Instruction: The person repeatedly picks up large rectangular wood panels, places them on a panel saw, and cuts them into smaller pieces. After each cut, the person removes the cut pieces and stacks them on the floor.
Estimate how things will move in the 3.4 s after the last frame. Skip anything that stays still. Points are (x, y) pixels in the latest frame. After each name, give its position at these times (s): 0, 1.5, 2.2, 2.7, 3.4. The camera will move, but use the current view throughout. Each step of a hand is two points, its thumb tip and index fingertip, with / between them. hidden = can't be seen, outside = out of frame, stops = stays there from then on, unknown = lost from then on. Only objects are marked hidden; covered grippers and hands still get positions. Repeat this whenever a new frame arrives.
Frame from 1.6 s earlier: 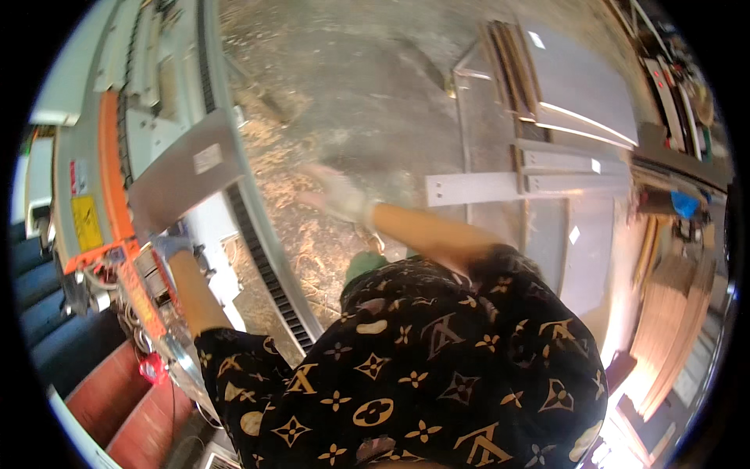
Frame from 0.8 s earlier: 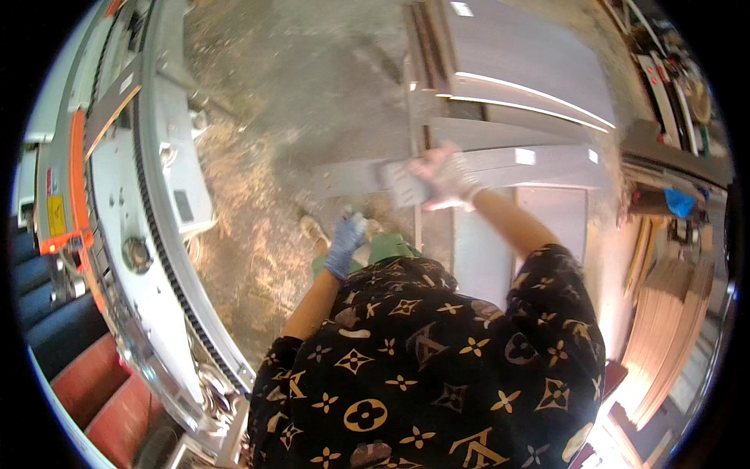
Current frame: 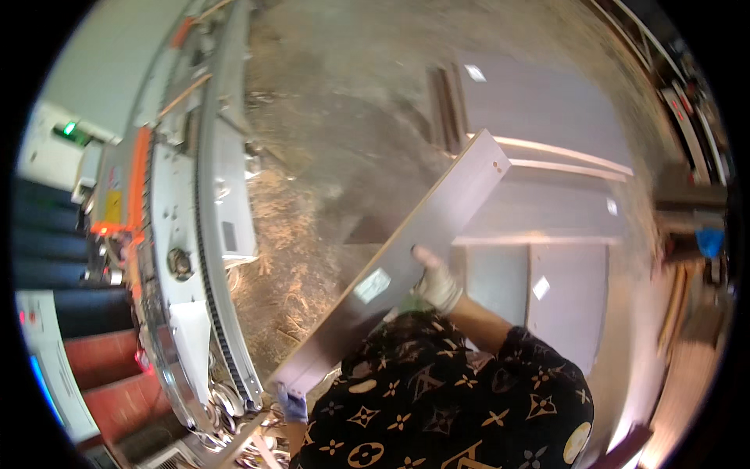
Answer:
narrow grey board with drilled holes: (398, 260) outside hidden hidden outside
wide long grey board: (539, 205) (539, 205) (531, 226) (533, 233) (180, 289)
left hand: (289, 377)/(281, 372) outside (328, 359)/(317, 345) (399, 305)/(395, 291) (190, 295)/(194, 289)
right hand: (417, 255)/(406, 243) (310, 414)/(310, 406) (461, 243)/(469, 227) (487, 254)/(469, 246) (386, 235)/(381, 231)

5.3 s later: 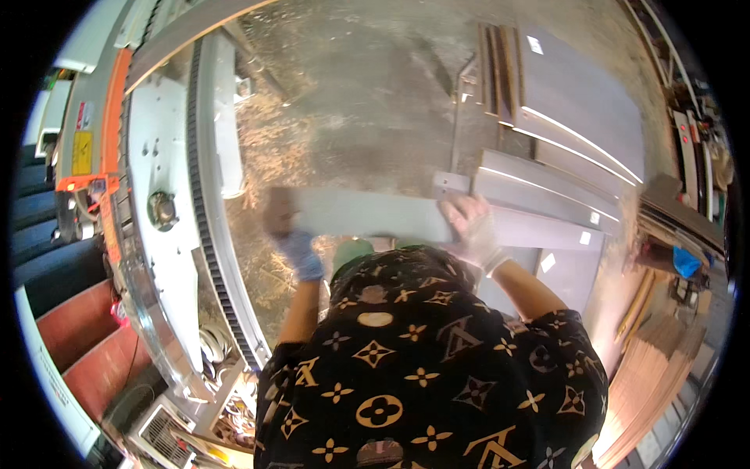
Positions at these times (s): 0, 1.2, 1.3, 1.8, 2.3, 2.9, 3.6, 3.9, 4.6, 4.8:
long narrow grey strip: (428, 218) (261, 145) (262, 146) (268, 127) outside stops
narrow grey strip: (457, 185) hidden hidden hidden hidden (528, 205) (512, 229) (534, 238) (310, 200) (250, 189)
narrow grey strip with central label: hidden hidden hidden hidden hidden hidden (476, 195) (500, 201) hidden hidden
left hand: (298, 220)/(277, 211) (160, 188)/(165, 187) (160, 189)/(164, 189) (157, 171)/(162, 172) (141, 142)/(148, 141) (352, 238)/(343, 217) (360, 177)/(350, 176) (393, 192)/(390, 186) (239, 209)/(251, 198) (179, 203)/(187, 198)
right hand: (446, 245)/(444, 202) (270, 169)/(245, 134) (270, 168)/(246, 135) (263, 145)/(242, 113) (324, 129)/(312, 94) (479, 207)/(470, 183) (422, 251)/(411, 215) (419, 272)/(407, 238) (403, 232)/(384, 195) (311, 209)/(283, 180)

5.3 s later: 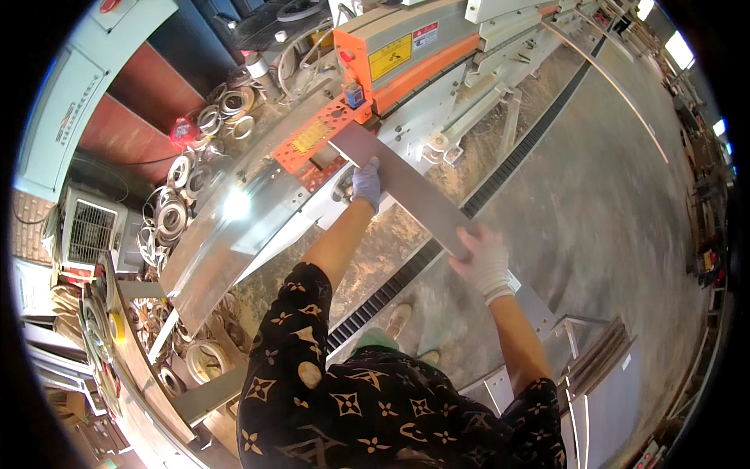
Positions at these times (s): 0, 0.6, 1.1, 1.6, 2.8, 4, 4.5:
narrow grey strip: (439, 215) (501, 202) (611, 86) stops
narrow grey strip with central label: hidden (553, 425) (537, 435) (523, 412) (466, 224) (600, 103) (600, 103)
pair of narrow grey strips: (551, 436) (551, 436) (551, 436) hidden hidden (545, 444) (527, 441)
left hand: (374, 159)/(373, 161) (421, 116)/(413, 123) (465, 363)/(469, 350) (449, 328)/(462, 330) (385, 145)/(383, 145) (474, 403)/(476, 388) (490, 391)/(488, 384)
right hand: (457, 261)/(462, 230) (474, 238)/(487, 210) (498, 403)/(516, 384) (491, 413)/(513, 397) (503, 288)/(513, 254) (510, 424)/(532, 402) (498, 430)/(527, 408)

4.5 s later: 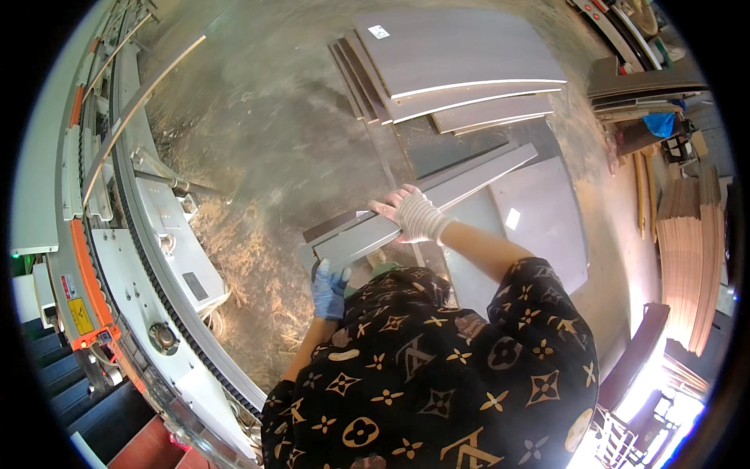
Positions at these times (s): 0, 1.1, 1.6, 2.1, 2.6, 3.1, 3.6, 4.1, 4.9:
pair of narrow grey strips: (422, 205) (218, 366) (183, 348) (169, 339) (155, 335) (142, 297) (93, 90) stops
narrow grey strip with label near end: hidden hidden hidden hidden hidden hidden (280, 222) (391, 199) (190, 330)
left hand: (321, 261)/(326, 253) (184, 362)/(188, 339) (175, 365)/(178, 348) (169, 358)/(172, 343) (160, 353)/(161, 339) (147, 318)/(158, 306) (150, 329)/(149, 318) (298, 286)/(293, 277) (172, 339)/(176, 331)
right hand: (399, 241)/(372, 202) (225, 353)/(186, 336) (175, 344)/(153, 324) (150, 336)/(148, 324) (145, 329)/(152, 316) (129, 297)/(135, 288) (224, 291)/(209, 280) (392, 214)/(377, 190) (268, 280)/(233, 262)

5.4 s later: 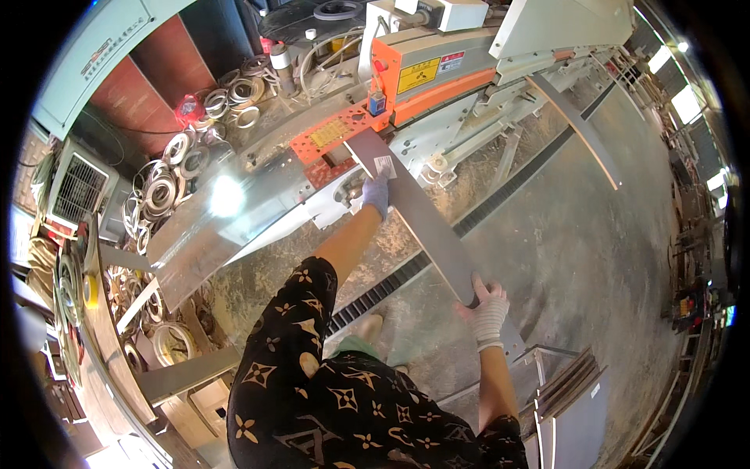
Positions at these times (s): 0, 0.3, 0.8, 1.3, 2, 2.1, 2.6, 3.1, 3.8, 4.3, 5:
narrow grey strip with label near end: (434, 234) (435, 226) (475, 211) (564, 169) stops
squarish grey panel: outside outside outside outside outside outside outside outside (288, 333) (256, 295) (335, 228)
left hand: (387, 169)/(386, 172) (381, 161)/(379, 162) (401, 128)/(406, 135) (438, 310)/(447, 299) (407, 465)/(411, 457) outside (403, 468)/(397, 460) (337, 452)/(337, 436) (206, 321)/(213, 318) (221, 307)/(235, 301) (272, 249)/(294, 244)
right hand: (458, 308)/(476, 274) (465, 297)/(481, 267) (491, 250)/(504, 226) outside outside outside outside outside/(452, 464) (346, 361)/(376, 345) (284, 334)/(284, 330) (368, 332)/(366, 311)

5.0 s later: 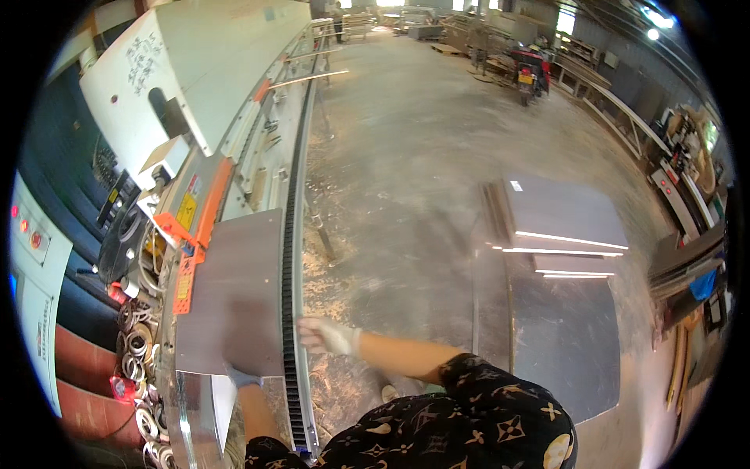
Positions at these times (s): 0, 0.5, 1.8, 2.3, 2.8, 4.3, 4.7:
squarish grey panel: (232, 295) (298, 115) stops
large rectangular grey panel: (565, 213) (565, 213) (527, 244) (457, 267) (359, 316) (300, 309) (301, 260)
left hand: (224, 355)/(235, 342) (289, 326)/(278, 320) (443, 285)/(443, 290) (339, 319)/(338, 321) (247, 391)/(250, 386) (233, 352)/(240, 342) (225, 306)/(234, 298)
right hand: (300, 320)/(298, 320) (523, 262)/(524, 261) (535, 272)/(536, 274) (561, 259)/(558, 264) (471, 279)/(470, 281) (421, 283)/(419, 286) (404, 247)/(402, 252)

